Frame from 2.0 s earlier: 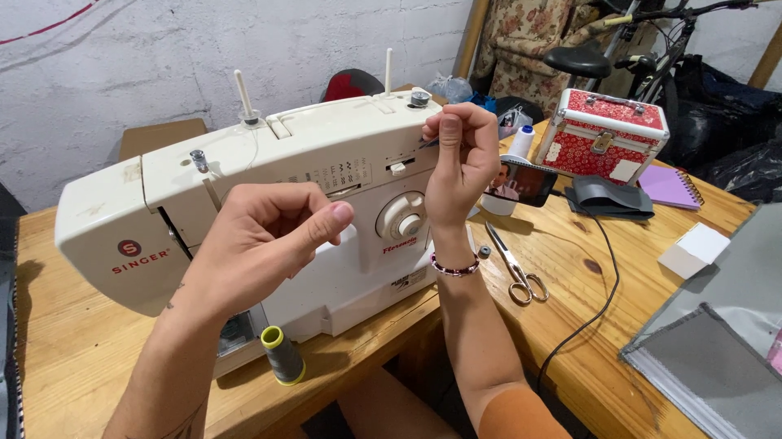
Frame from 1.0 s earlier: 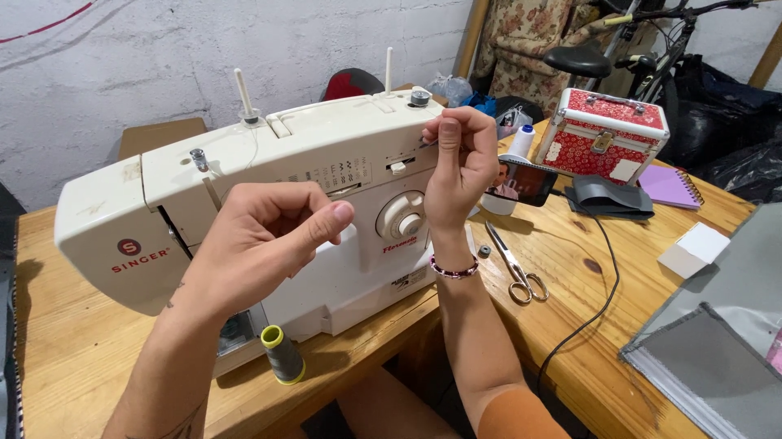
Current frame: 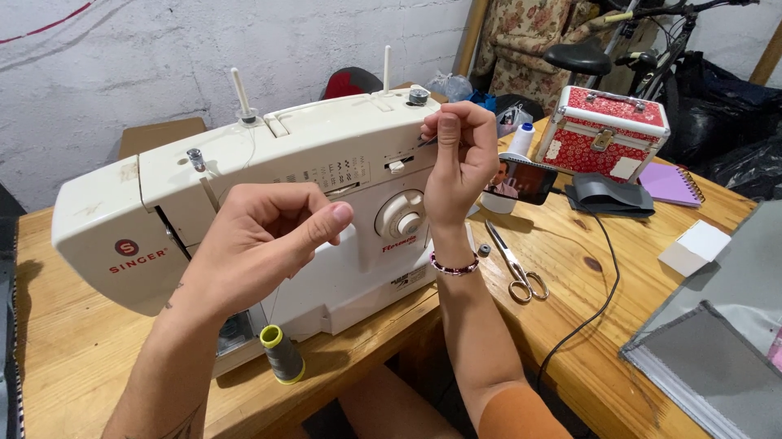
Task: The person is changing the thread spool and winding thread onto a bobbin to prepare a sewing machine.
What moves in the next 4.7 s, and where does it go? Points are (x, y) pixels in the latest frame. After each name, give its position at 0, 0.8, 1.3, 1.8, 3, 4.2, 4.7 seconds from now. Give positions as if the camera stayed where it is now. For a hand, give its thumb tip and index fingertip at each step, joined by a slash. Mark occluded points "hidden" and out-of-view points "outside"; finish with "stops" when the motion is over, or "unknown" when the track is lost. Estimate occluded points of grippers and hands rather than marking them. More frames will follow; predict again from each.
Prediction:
metal scissors: (516, 267) (516, 267) (516, 267) (516, 267) (473, 271) (520, 255) (518, 276)
left hand: (347, 209)/(332, 250) (349, 208)/(333, 250) (352, 211)/(333, 251) (351, 213)/(352, 243) (367, 232)/(374, 226) (240, 301)/(248, 288) outside
right hand: (451, 114)/(442, 111) (452, 115)/(445, 111) (449, 115)/(444, 111) (456, 161)/(466, 141) (477, 326)/(459, 307) (528, 283)/(533, 282) (516, 288)/(529, 277)

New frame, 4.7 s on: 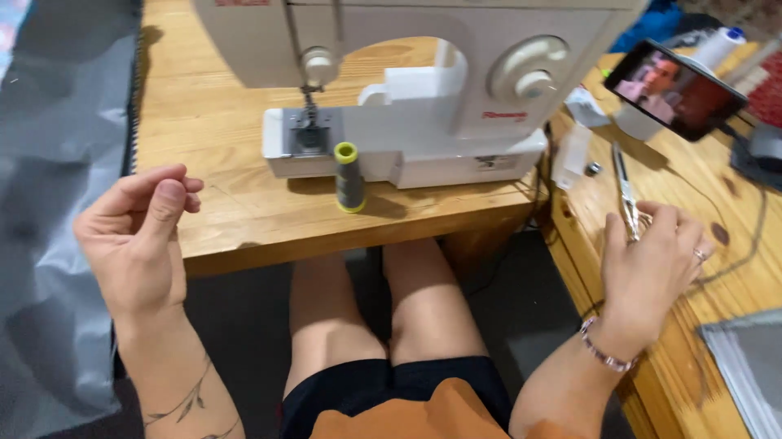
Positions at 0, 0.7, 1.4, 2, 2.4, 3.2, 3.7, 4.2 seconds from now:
grey thread spool with yellow core: (349, 178) (348, 193) (329, 253) (321, 196) (312, 185) (306, 187) (249, 122) (248, 104)
left hand: (177, 180)/(180, 170) (328, 191)/(313, 127) (307, 217)/(316, 221) (307, 231)/(319, 236) (296, 213)/(308, 220) (321, 218)/(322, 183) (230, 127)/(235, 125) (264, 113)/(241, 125)
right hand: (616, 218)/(639, 211) (333, 228)/(340, 188) (357, 256)/(350, 222) (345, 214)/(363, 192) (335, 205)/(353, 185) (324, 224)/(329, 224) (313, 219)/(310, 207) (323, 217)/(321, 216)

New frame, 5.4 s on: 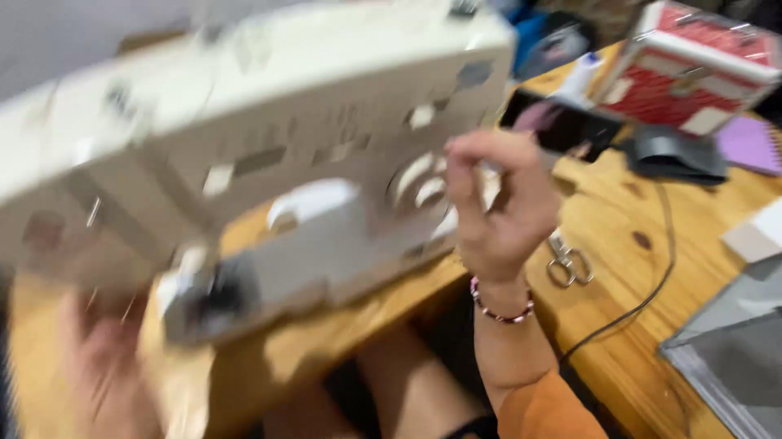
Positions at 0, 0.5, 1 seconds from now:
right hand: (464, 150)/(460, 148) outside outside

